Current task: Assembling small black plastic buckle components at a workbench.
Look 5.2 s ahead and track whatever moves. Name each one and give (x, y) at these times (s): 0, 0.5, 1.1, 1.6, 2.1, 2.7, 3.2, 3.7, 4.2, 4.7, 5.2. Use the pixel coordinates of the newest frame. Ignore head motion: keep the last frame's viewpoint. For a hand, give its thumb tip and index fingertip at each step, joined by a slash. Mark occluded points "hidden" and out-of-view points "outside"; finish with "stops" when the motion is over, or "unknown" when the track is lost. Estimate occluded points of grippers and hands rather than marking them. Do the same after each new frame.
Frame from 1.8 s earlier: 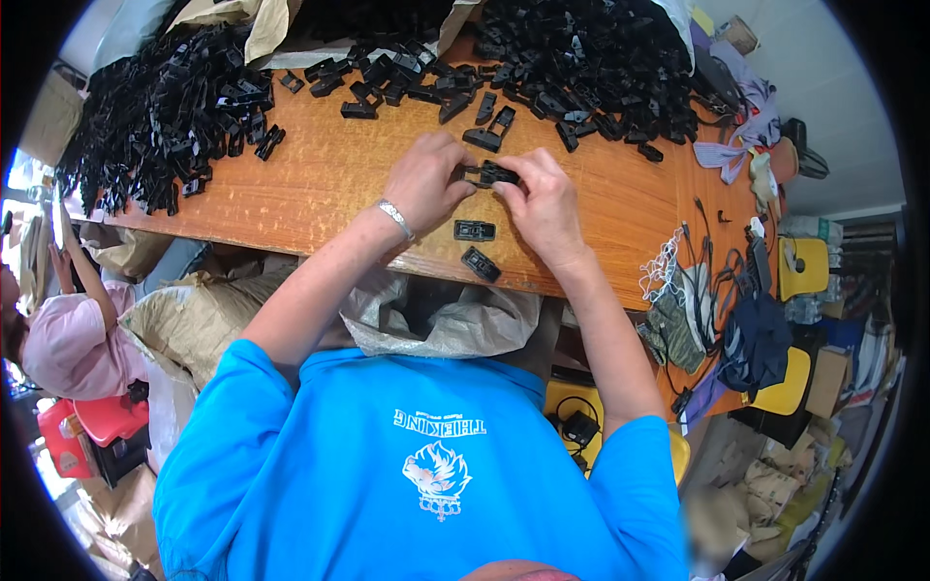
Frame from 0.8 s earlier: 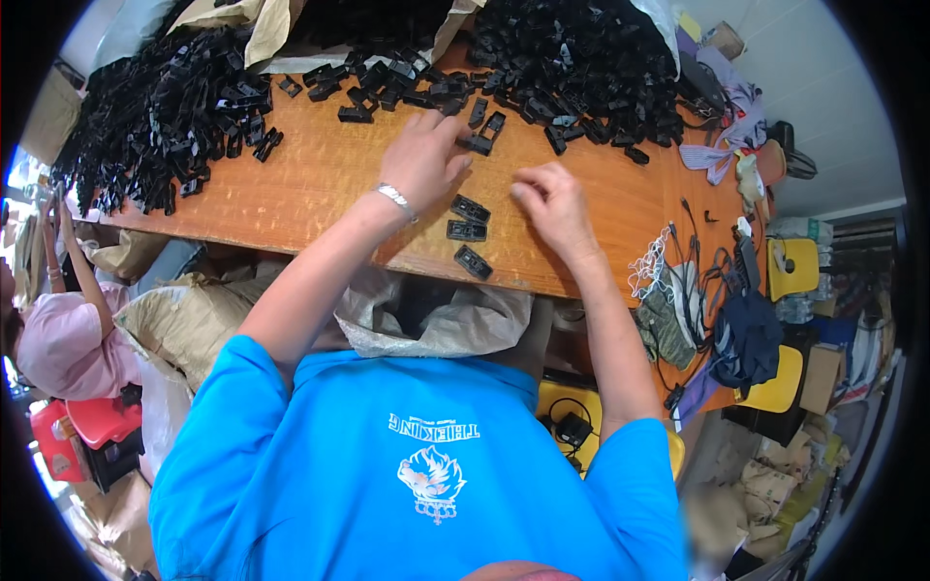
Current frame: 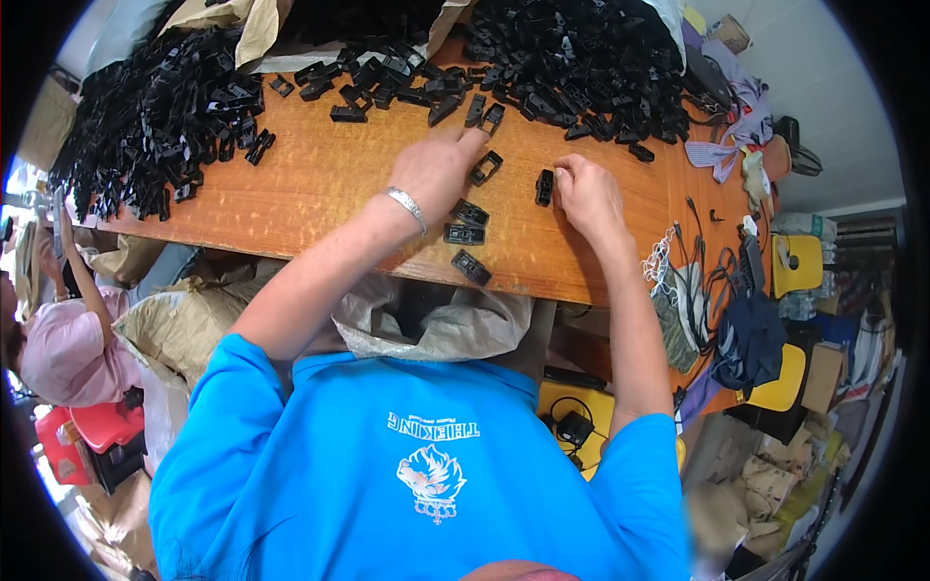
black plastic buckle frame: (485, 168) (489, 183) (482, 179) (481, 186) (482, 209) stops
black plastic buckle lever: (545, 187) (546, 184) (490, 180) hidden hidden hidden hidden hidden hidden hidden hidden
black plastic buckle frame: (491, 119) (491, 119) (491, 119) (491, 119) (491, 114) (500, 164) (494, 159) (491, 172) (504, 197) stops
black plastic buckle lever: hidden hidden hidden hidden (535, 109) (534, 147) (504, 162) hidden hidden hidden hidden
left hand: (465, 164)/(483, 146) (471, 179)/(483, 165) (475, 190)/(474, 171) (477, 178)/(468, 169) (496, 138)/(484, 127) (487, 166)/(498, 141) (491, 173)/(492, 152) (492, 159)/(482, 155) (476, 108)/(478, 97) (504, 146)/(509, 133) (497, 139)/(512, 134)
right hand: (560, 170)/(558, 163) (543, 195)/(544, 176) (490, 194)/(496, 180) (483, 201)/(490, 183) (536, 108)/(548, 102) (529, 159)/(540, 143) (505, 174)/(506, 153) (503, 181)/(502, 156) (536, 131)/(534, 114) (541, 120)/(547, 109) (579, 139)/(572, 128)

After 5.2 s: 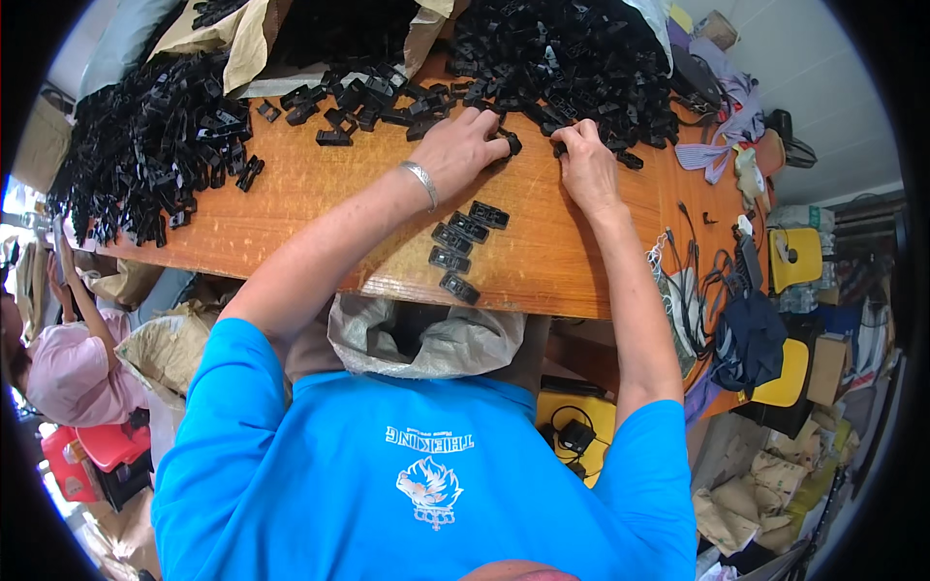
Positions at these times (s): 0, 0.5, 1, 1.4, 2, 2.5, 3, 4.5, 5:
black plastic buckle frame: hidden (495, 177) (491, 177) (483, 174) (489, 182) (490, 206) stops
black plastic buckle lever: (559, 147) (551, 180) (548, 179) (496, 177) hidden hidden hidden hidden hidden
black plastic buckle frame: (509, 142) (506, 140) (506, 140) (506, 140) (506, 140) (506, 140) (512, 155) (501, 158) (506, 167)
black plastic buckle lever: hidden hidden hidden hidden hidden (555, 132) (534, 149) (511, 158) hidden
left hand: (484, 154)/(499, 149) (484, 183)/(487, 167) (474, 181)/(476, 160) (476, 186)/(475, 167) (482, 172)/(470, 166) (496, 148)/(501, 128) (497, 164)/(495, 155) (488, 165)/(499, 133) (496, 154)/(482, 150)
right hand: (567, 149)/(559, 139) (557, 164)/(558, 168) (547, 190)/(549, 171) (497, 185)/(499, 166) (492, 190)/(494, 175) (559, 141)/(563, 127) (532, 162)/(548, 149) (511, 165)/(511, 148) (504, 174)/(512, 162)

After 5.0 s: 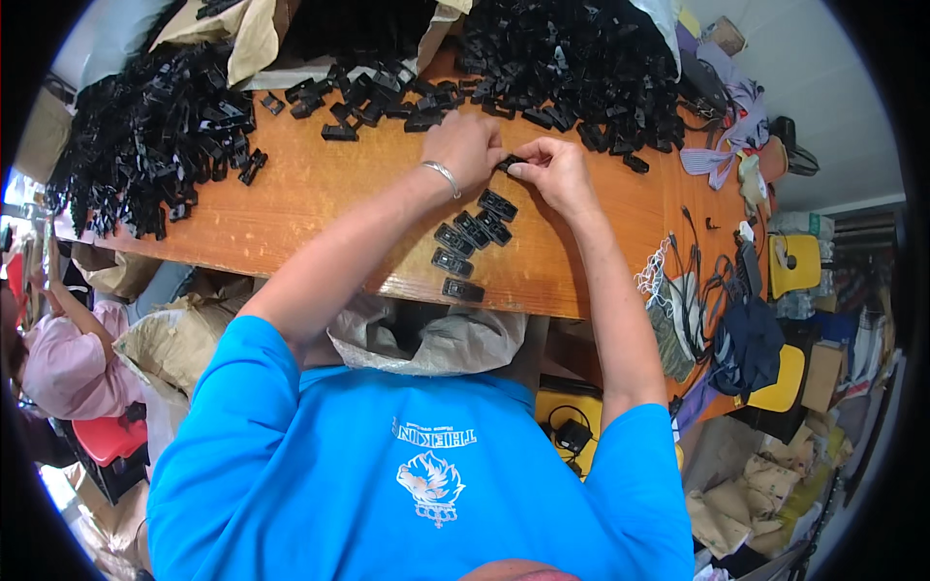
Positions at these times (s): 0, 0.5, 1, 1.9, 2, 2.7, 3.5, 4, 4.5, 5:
black plastic buckle: (464, 290) (464, 290) (464, 290) (464, 290) (464, 290) (431, 283) hidden hidden hidden hidden
black plastic buckle frame: (510, 163) (505, 192) (505, 192) (505, 192) (505, 192) hidden hidden hidden hidden hidden
black plastic buckle frame: hidden hidden (511, 153) (495, 163) (497, 163) hidden hidden hidden hidden hidden
black plastic buckle lever: hidden (532, 115) (539, 145) hidden hidden hidden hidden hidden hidden hidden
left hand: (500, 149)/(487, 145) (494, 123)/(493, 100) (502, 160)/(504, 139) (498, 150)/(481, 148) (499, 149)/(482, 146) (465, 202)/(454, 196) (358, 152)/(338, 105) (428, 139)/(420, 93) (432, 144)/(428, 101) (430, 146)/(429, 102)
right hand: (508, 170)/(516, 158) (537, 129)/(543, 116) (542, 155)/(551, 145) (501, 165)/(514, 160) (502, 164)/(517, 161) (481, 204)/(482, 196) (487, 269)/(483, 261) (533, 207)/(531, 201) (487, 70)/(497, 51) (510, 98)/(517, 93)

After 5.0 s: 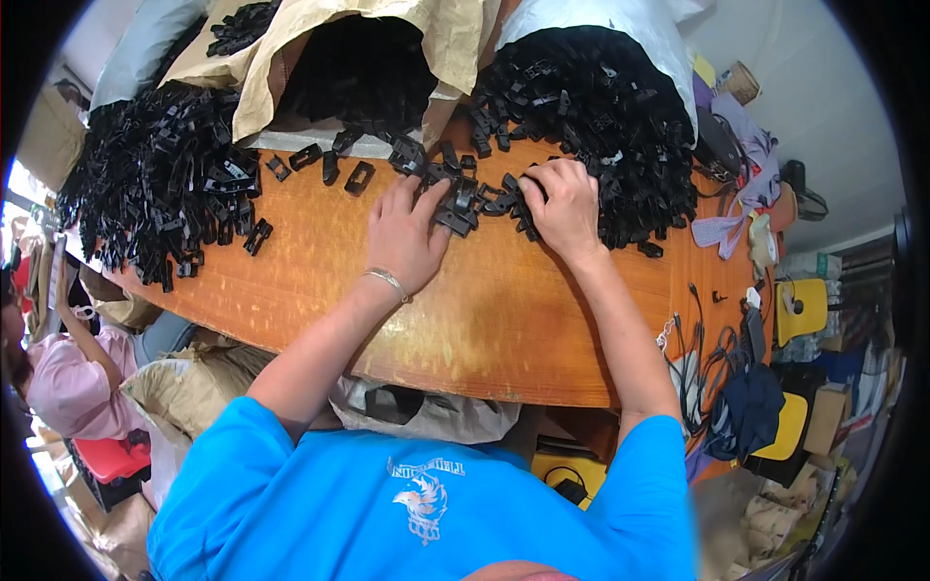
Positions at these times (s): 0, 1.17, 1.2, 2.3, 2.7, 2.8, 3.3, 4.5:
left hand: (440, 226)/(441, 180) (439, 234)/(445, 186) (439, 234)/(445, 186) (439, 234)/(445, 186) (433, 238)/(444, 189) (431, 241)/(443, 191) (433, 233)/(443, 186) (409, 282)/(411, 260)
right hand: (524, 177)/(531, 171) (497, 127)/(510, 110) (501, 136)/(513, 115) (559, 85)/(574, 68) (563, 98)/(577, 79) (583, 61)/(601, 47) (558, 82)/(579, 55) (534, 305)/(541, 295)

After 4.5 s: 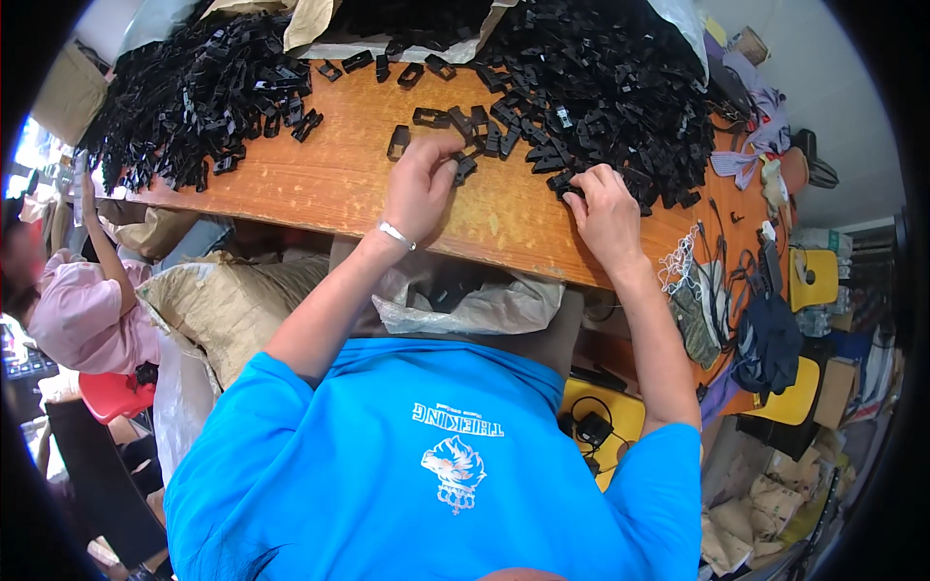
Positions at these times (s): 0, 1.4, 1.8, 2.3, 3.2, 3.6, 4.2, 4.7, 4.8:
black plastic buckle frame: (462, 168) (502, 212) (503, 219) (476, 279) hidden hidden hidden hidden hidden
black plastic buckle lever: (564, 184) (513, 211) hidden hidden hidden hidden hidden hidden hidden
black plastic buckle frame: hidden (466, 148) (466, 148) (465, 149) (489, 191) (485, 194) (484, 202) (497, 210) (497, 207)
black plastic buckle lever: hidden (561, 178) (561, 178) (561, 178) (545, 193) (549, 201) (495, 202) hidden hidden
left hand: (454, 165)/(457, 146) (485, 220)/(489, 200) (491, 209)/(484, 200) (461, 171)/(464, 160) (475, 184)/(494, 176) (472, 201)/(482, 183) (479, 215)/(479, 192) (484, 197)/(474, 190) (482, 194)/(475, 189)
right hand: (570, 196)/(576, 185) (519, 225)/(522, 207) (510, 228)/(511, 212) (479, 290)/(480, 266) (546, 197)/(549, 189) (547, 205)/(554, 190) (497, 216)/(499, 198) stops

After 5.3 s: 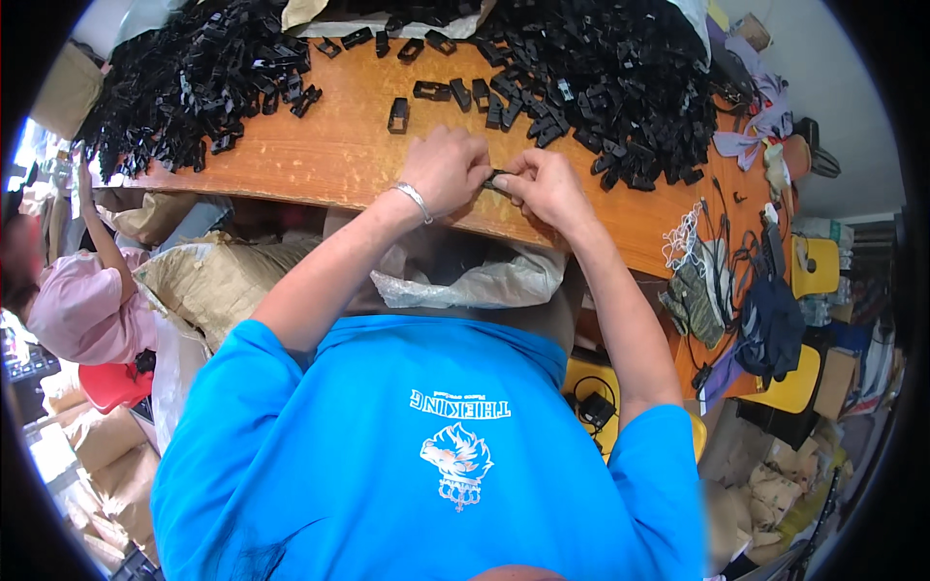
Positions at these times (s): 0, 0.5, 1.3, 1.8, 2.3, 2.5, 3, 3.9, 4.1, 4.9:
black plastic buckle frame: (398, 116) (393, 114) (506, 180) (506, 180) (496, 176) (506, 179) (483, 238) hidden hidden hidden
black plastic buckle lever: hidden hidden (570, 174) (569, 190) (504, 176) hidden hidden hidden hidden hidden
black plastic buckle frame: hidden hidden hidden hidden hidden hidden hidden (507, 149) (503, 153) (489, 180)
black plastic buckle lever: hidden hidden hidden hidden hidden hidden hidden (562, 189) (557, 196) (549, 210)
left hand: (485, 171)/(476, 171) (400, 135)/(401, 115) (486, 192)/(504, 159) (485, 189)/(492, 164) (488, 189)/(489, 166) (493, 182)/(487, 168) (486, 146)/(495, 127) (493, 155)/(508, 139) (488, 154)/(508, 135) (488, 185)/(497, 158)
right hand: (497, 184)/(510, 184) (556, 203)/(558, 191) (568, 173)/(583, 165) (581, 189)/(570, 173) (508, 190)/(510, 170) (509, 194)/(508, 171) (491, 251)/(490, 227) (573, 173)/(575, 170) (568, 183)/(568, 173) (558, 214)/(551, 192)

